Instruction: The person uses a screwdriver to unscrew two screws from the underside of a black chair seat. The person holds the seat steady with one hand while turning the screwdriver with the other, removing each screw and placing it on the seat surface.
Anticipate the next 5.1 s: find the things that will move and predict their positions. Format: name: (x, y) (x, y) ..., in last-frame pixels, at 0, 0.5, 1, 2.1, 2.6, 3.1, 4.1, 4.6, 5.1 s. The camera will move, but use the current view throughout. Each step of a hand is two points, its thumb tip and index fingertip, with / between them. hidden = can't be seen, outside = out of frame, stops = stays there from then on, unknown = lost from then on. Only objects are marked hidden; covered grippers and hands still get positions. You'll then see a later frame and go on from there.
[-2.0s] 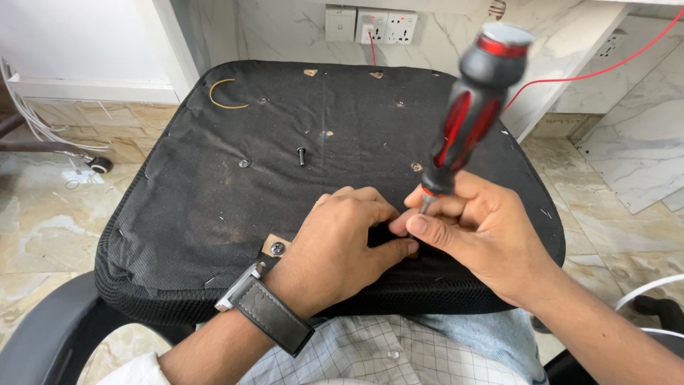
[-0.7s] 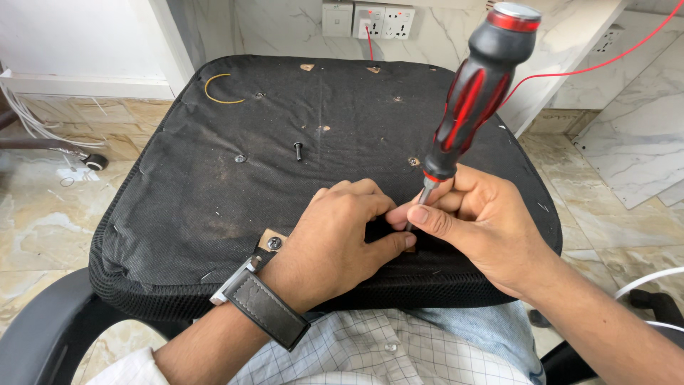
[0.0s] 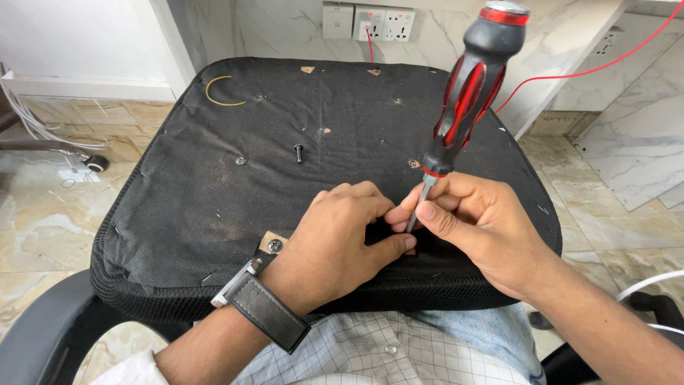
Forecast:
red and black screwdriver: (458, 118) (469, 121) (462, 116) (464, 113) (471, 143) (461, 127) (458, 119) (433, 118) (431, 119)
right hand: (421, 208)/(409, 212) (422, 209)/(412, 210) (424, 204)/(412, 209) (422, 207)/(412, 208) (414, 223)/(416, 215) (417, 216)/(416, 212) stops

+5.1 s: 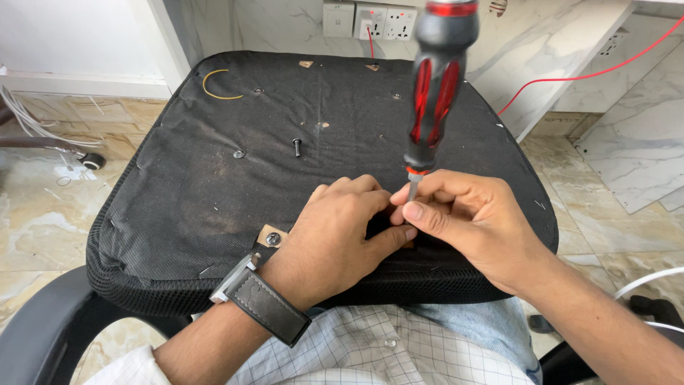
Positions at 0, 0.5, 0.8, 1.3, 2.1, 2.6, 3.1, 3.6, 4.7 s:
red and black screwdriver: (431, 111) (452, 118) (455, 106) (476, 110) (479, 107) (481, 111) (485, 127) (473, 126) (450, 103)
right hand: (415, 209)/(401, 207) (417, 208)/(409, 199) (417, 204)/(407, 206) (417, 204)/(406, 205) (421, 202)/(420, 198) (420, 205)/(415, 201) (417, 213)/(408, 205) stops

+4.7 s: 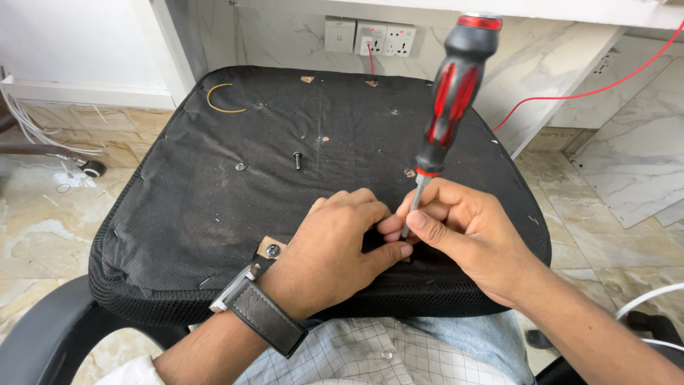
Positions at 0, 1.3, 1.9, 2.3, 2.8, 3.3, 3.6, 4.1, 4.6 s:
red and black screwdriver: (446, 121) (454, 118) (465, 119) (472, 121) (452, 123) (456, 124) (455, 121) (471, 117) (466, 119)
right hand: (413, 216)/(403, 220) (416, 205)/(415, 209) (421, 205)/(410, 210) (419, 206)/(415, 206) (412, 215)/(408, 214) (413, 217)/(414, 210) (417, 212)/(409, 217) (419, 208)/(407, 210) (415, 213)/(414, 216)

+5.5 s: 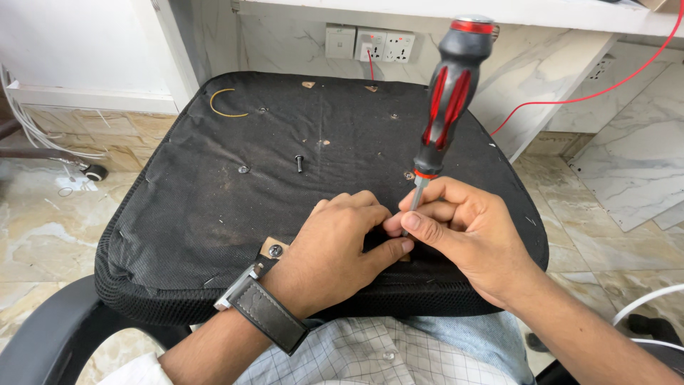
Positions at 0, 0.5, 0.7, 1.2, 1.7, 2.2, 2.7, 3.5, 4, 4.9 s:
red and black screwdriver: (444, 121) (443, 117) (467, 117) (479, 120) (477, 119) (449, 120) (432, 136) (458, 117) (478, 121) (446, 115)
right hand: (413, 216)/(406, 212) (421, 207)/(401, 207) (431, 202)/(405, 206) (425, 204)/(412, 209) (423, 206)/(414, 208) (416, 215)/(409, 213) (410, 225)/(414, 226) (418, 212)/(415, 216) (421, 208)/(412, 211) (416, 218)/(409, 215)

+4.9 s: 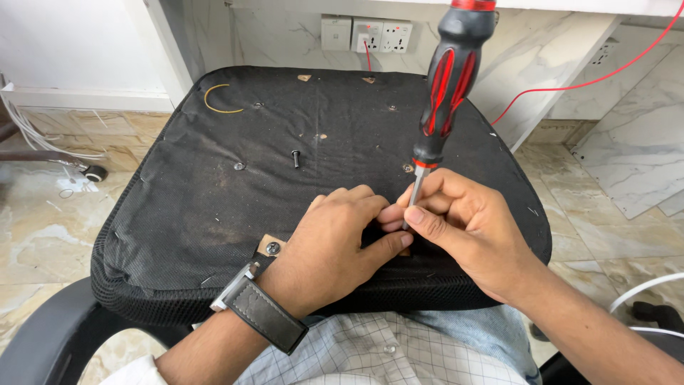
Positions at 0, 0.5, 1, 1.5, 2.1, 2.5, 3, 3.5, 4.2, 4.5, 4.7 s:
red and black screwdriver: (441, 107) (446, 107) (453, 110) (455, 110) (476, 119) (448, 109) (433, 107) (450, 109) (452, 118) (465, 115) (443, 115)

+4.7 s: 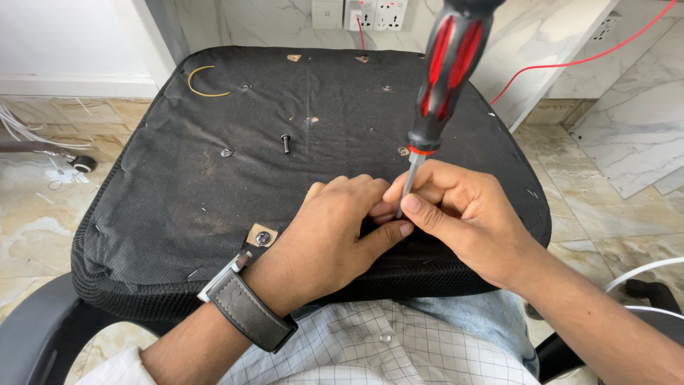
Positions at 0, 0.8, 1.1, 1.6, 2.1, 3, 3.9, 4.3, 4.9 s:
red and black screwdriver: (440, 94) (435, 93) (461, 93) (474, 93) (436, 90) (441, 94) (445, 95) (465, 99) (481, 94)
right hand: (408, 200)/(393, 200) (407, 202)/(398, 193) (410, 196)/(397, 197) (411, 197)/(404, 193) (406, 198)/(393, 193) (411, 198)/(394, 198) (404, 203)/(398, 196) (410, 202)/(402, 203) (411, 195)/(407, 195)

